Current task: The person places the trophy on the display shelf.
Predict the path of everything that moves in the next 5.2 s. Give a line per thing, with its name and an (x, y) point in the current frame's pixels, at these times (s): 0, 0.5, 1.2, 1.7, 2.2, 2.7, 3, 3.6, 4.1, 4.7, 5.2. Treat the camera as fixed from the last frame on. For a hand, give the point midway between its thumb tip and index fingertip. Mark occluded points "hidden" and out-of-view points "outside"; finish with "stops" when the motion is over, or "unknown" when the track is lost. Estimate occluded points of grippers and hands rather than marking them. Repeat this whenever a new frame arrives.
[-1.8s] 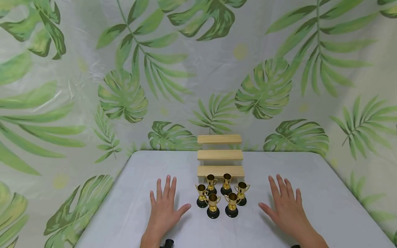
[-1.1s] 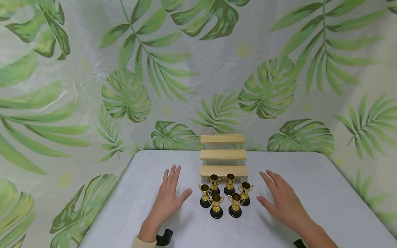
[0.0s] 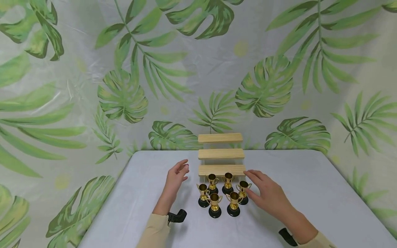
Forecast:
small gold trophy with black base: (243, 193) (243, 193) (243, 193) (242, 192) (242, 192) (242, 192) (244, 190) (247, 184) (246, 179) (245, 167) (243, 160)
left hand: (191, 161) (195, 161) (200, 164) (202, 167) stops
right hand: (246, 180) (241, 182) (242, 184) (242, 184) (241, 184) (242, 183) (243, 181) (247, 177) (247, 172) (248, 161) (246, 155)

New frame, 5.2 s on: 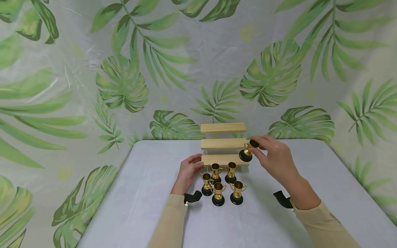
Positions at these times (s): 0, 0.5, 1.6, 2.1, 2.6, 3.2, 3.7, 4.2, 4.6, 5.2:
small gold trophy with black base: (249, 151) (246, 145) (237, 136) (229, 134) (222, 127) (215, 121) (212, 118) stops
right hand: (251, 146) (249, 142) (240, 132) (232, 130) (224, 123) (216, 116) (213, 114) (210, 114) stops

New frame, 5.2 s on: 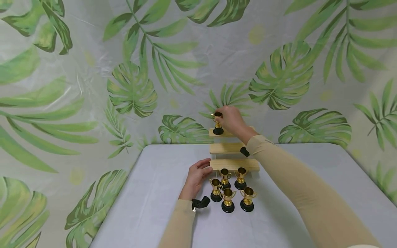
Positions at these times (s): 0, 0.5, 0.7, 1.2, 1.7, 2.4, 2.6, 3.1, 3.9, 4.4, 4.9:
right hand: (217, 116) (217, 114) (217, 114) (218, 114) (219, 114) (227, 112) (230, 114) (237, 119) (241, 147) (242, 157) (242, 167)

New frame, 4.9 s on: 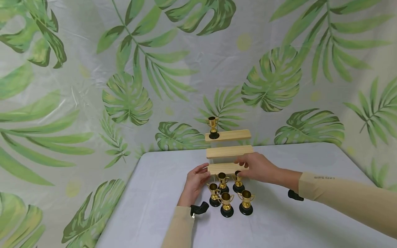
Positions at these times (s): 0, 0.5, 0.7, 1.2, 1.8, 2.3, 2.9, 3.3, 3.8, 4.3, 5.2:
small gold trophy with black base: (239, 182) (239, 182) (239, 182) (239, 182) (239, 182) (240, 182) (240, 182) (242, 182) (243, 180) (242, 178) (241, 168)
right hand: (238, 169) (238, 174) (238, 175) (238, 176) (238, 177) (238, 178) (239, 178) (241, 178) (242, 176) (242, 173) (241, 163)

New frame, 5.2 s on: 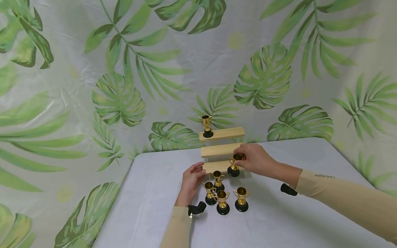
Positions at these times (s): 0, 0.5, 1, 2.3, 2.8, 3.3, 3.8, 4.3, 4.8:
small gold trophy with black base: (235, 165) (232, 161) (229, 157) (227, 143) (226, 137) (225, 131) (224, 126) stops
right hand: (235, 161) (233, 158) (230, 153) (228, 139) (227, 133) (226, 127) (225, 122) stops

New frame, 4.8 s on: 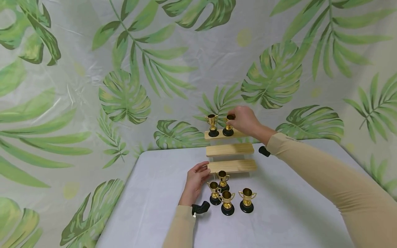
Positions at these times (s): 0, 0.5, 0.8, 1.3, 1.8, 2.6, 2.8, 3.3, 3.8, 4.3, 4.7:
right hand: (228, 121) (226, 119) (226, 118) (225, 117) (225, 116) (227, 116) (227, 115) (229, 113) (233, 120) (237, 135) (242, 148)

